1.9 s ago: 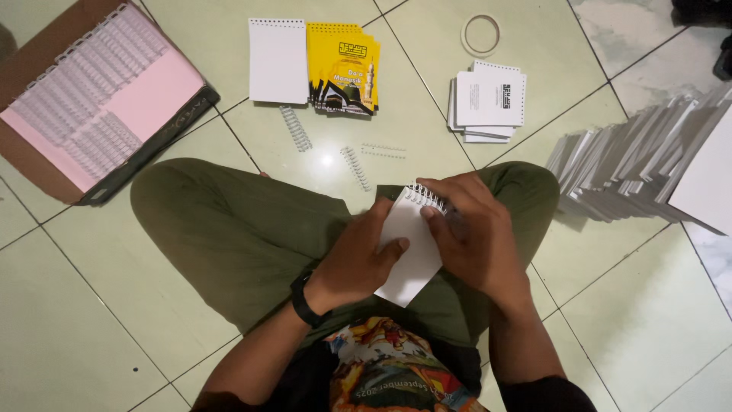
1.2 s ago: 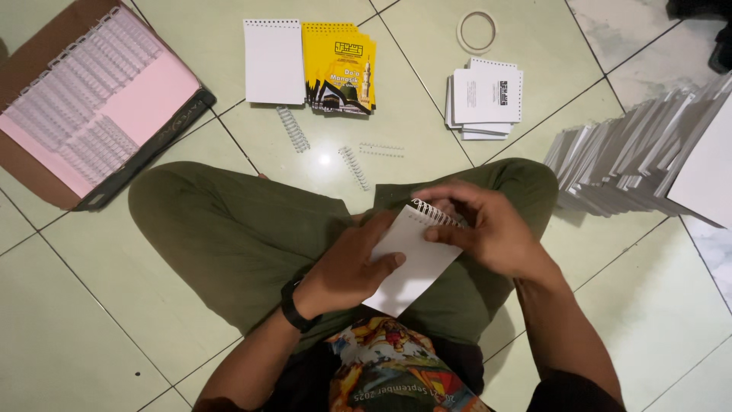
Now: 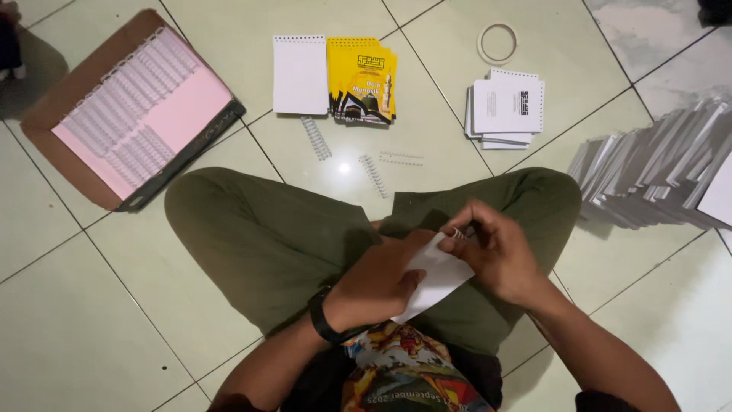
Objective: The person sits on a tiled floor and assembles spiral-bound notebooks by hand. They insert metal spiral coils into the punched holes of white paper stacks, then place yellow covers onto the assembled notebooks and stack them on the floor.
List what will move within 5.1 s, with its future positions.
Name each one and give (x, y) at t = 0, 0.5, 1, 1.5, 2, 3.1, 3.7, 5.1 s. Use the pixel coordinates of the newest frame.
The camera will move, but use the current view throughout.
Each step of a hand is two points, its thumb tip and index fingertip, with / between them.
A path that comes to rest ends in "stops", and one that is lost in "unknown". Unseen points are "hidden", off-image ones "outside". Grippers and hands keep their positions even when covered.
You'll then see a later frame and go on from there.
white punched notebook: (435, 275) (429, 271) (426, 268) (422, 270) (417, 265) (421, 270) (423, 271) (446, 262)
metal spiral coil: (456, 233) (447, 229) (447, 231) (449, 239) (450, 241) (448, 247) (445, 251) (456, 261)
left hand: (420, 274)/(437, 236) (415, 263)/(428, 221) (414, 265)/(429, 232) (407, 271)/(417, 244) (398, 268)/(404, 240) (401, 272)/(405, 242) (409, 273)/(426, 247) (405, 275)/(422, 260)
right hand: (441, 243)/(445, 229) (435, 238)/(435, 231) (431, 240)/(448, 233) (439, 253)/(457, 242) (447, 255)/(461, 243) (452, 261)/(466, 249) (441, 261)/(443, 244) (442, 281)/(449, 239)

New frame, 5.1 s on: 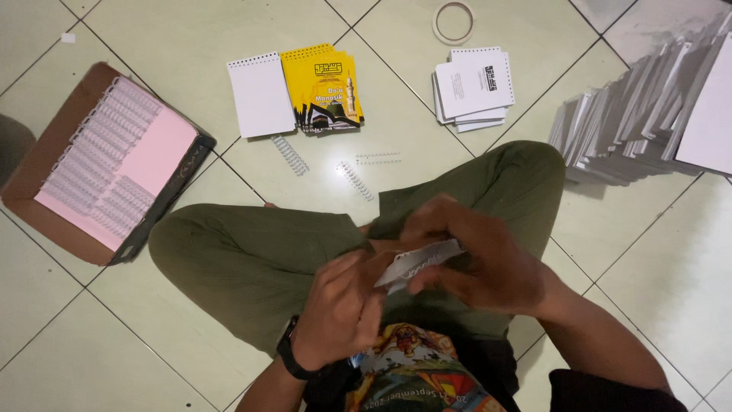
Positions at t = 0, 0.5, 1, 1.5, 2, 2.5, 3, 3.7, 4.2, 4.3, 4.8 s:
white punched notebook: (414, 264) (412, 275) (403, 276) (405, 273) (394, 263) (393, 269) (395, 266) (422, 258) (520, 232) (560, 219) outside
metal spiral coil: (421, 263) (429, 273) (419, 276) (415, 270) (412, 239) (407, 243) (421, 244) (470, 232) (598, 200) (626, 178) hidden
left hand: (378, 283)/(393, 265) (378, 293)/(396, 262) (367, 290)/(386, 268) (371, 289)/(386, 264) (370, 273)/(381, 247) (374, 277)/(389, 251) (378, 275)/(383, 264) (422, 264)/(429, 233) (543, 231)/(549, 198) (630, 210)/(606, 177) outside
right hand: (410, 286)/(410, 242) (424, 304)/(408, 253) (433, 277)/(428, 253) (426, 277)/(425, 252) (418, 253)/(413, 237) (405, 264)/(390, 240) (397, 266)/(412, 246) (479, 247)/(472, 232) (607, 230)/(594, 187) (643, 213)/(642, 173) outside

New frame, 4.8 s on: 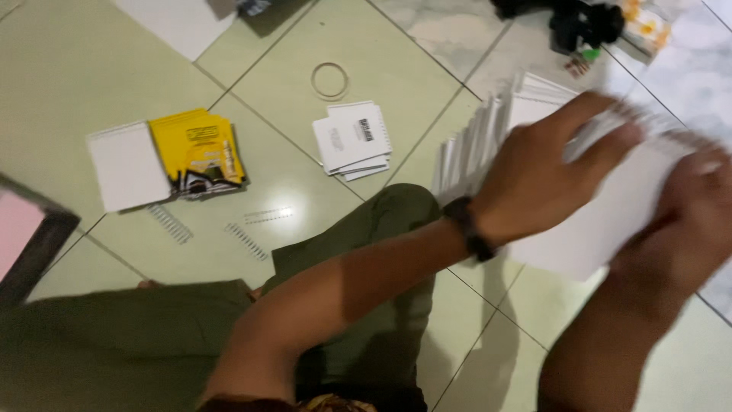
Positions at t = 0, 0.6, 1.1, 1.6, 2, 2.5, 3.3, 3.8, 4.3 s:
white punched notebook: (600, 206) (550, 156) stops
printed white paper stack: (352, 137) (352, 137) (349, 138) (335, 137) (268, 168) (278, 167) (211, 215) (63, 212) (59, 199)
left hand: (634, 132)/(628, 114) (310, 156)/(299, 145) (323, 143)/(301, 131) (309, 140)/(279, 114) (255, 176)/(250, 163) (255, 183)/(245, 167) (193, 230)/(170, 201) (46, 217)/(32, 210) (44, 207)/(35, 203)
right hand: (678, 163)/(684, 198) (425, 166)/(426, 145) (364, 138)/(382, 129) (346, 135)/(363, 120) (271, 179)/(306, 129) (290, 178)/(297, 159) (223, 241)/(234, 206) (200, 198)/(168, 179) (186, 192)/(184, 191)

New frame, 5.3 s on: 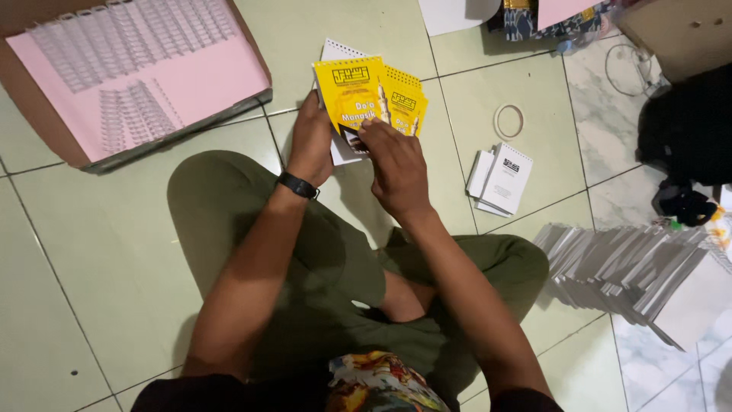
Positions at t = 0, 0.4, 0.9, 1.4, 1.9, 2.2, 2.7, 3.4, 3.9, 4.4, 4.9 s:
printed white paper stack: (341, 149) (316, 132) (302, 120) (325, 144) (387, 147) (425, 150) (471, 165) (478, 164) (472, 177) (376, 157) (432, 232)
yellow front cover: (353, 103) (297, 75) (275, 69) (314, 90) (339, 112) hidden hidden hidden hidden hidden hidden
back cover with white inner side: (341, 50) (341, 50) (349, 72) (392, 52) (380, 126) (425, 150) (471, 171) (478, 171) (473, 177) (375, 157) (435, 233)
metal spiral coil: hidden hidden hidden hidden hidden hidden hidden hidden hidden (406, 193) (503, 231)
left hand: (341, 103)/(342, 92) (285, 68)/(267, 54) (258, 63)/(240, 56) (302, 88)/(284, 67) (337, 98)/(353, 96) (420, 144)/(396, 109) (450, 173)/(458, 148) (462, 166)/(465, 156) (472, 175)/(452, 144) (378, 153)/(351, 121) (437, 228)/(413, 190)
right hand: (372, 147)/(360, 131) (373, 107)/(384, 84) (352, 121)/(341, 107) (419, 81)/(429, 71) (380, 173)/(375, 165) (435, 170)/(446, 139) (459, 179)/(465, 175) (468, 179)/(481, 165) (467, 201)/(475, 188) (420, 207)/(421, 195) (501, 242)/(539, 210)

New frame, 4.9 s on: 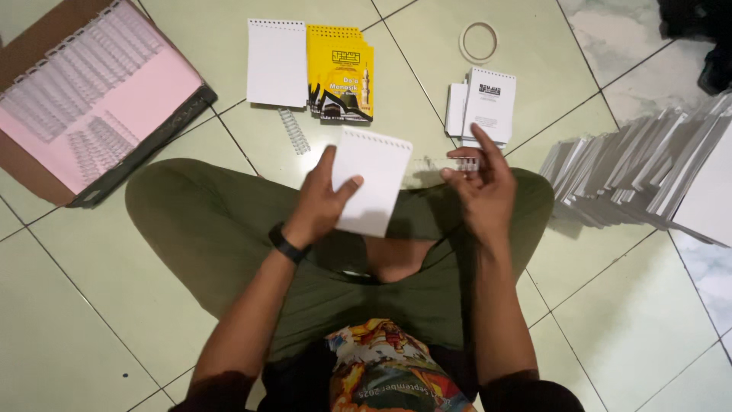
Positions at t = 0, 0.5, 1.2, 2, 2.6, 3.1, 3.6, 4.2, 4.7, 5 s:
printed white paper stack: (368, 183) (410, 240) (424, 256) (425, 274) (416, 282) (417, 282) (410, 289) (408, 282) stops
back cover with white inner side: (368, 183) (410, 240) (424, 256) (425, 274) (416, 282) (417, 282) (410, 289) (408, 282) stops
metal spiral coil: (455, 164) (441, 194) (451, 211) (455, 238) (448, 248) (447, 251) (434, 238) stops
left hand: (366, 177)/(342, 146) (412, 229)/(408, 209) (417, 253)/(418, 218) (408, 267)/(417, 251) (407, 274)/(405, 232) (411, 275)/(411, 233) (415, 278)/(416, 234) (402, 273)/(406, 244) (405, 275)/(410, 242) (402, 276)/(411, 238)
right hand: (444, 174)/(477, 128) (438, 202)/(434, 175) (435, 223)/(439, 200) (428, 237)/(425, 224) (425, 238)/(423, 235) (431, 245)/(425, 254) (439, 244)/(431, 241) (428, 242)/(434, 234) (436, 242)/(434, 241) (437, 243)/(439, 246)

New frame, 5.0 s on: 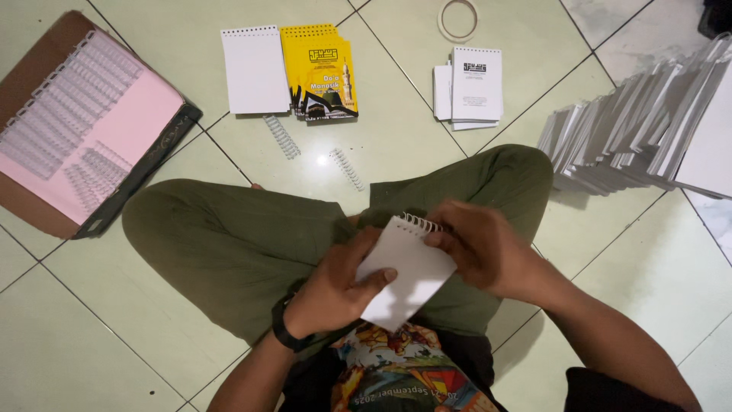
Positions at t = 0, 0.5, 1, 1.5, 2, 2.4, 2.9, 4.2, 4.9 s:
printed white paper stack: (405, 272) (404, 274) (401, 268) (404, 273) (402, 275) (404, 276) (414, 276) (441, 295) (420, 283)
back cover with white inner side: (405, 272) (404, 274) (401, 268) (404, 273) (402, 275) (404, 276) (414, 276) (441, 295) (420, 283)
metal spiral coil: (423, 224) (420, 222) (425, 223) (428, 225) (430, 239) (434, 251) (434, 251) (456, 257) (445, 249)
left hand: (394, 269)/(400, 230) (394, 269)/(395, 251) (388, 265)/(389, 242) (391, 271)/(388, 251) (387, 277)/(391, 248) (388, 282)/(399, 248) (397, 284)/(407, 264) (420, 300)/(414, 292) (403, 286)/(418, 243)
right hand: (426, 233)/(429, 235) (430, 234)/(436, 241) (429, 248)/(436, 230) (445, 243)/(456, 242) (446, 267)/(470, 253) (444, 270)/(457, 256) (434, 261)/(419, 236) (442, 269)/(451, 267) (443, 277)/(454, 261)

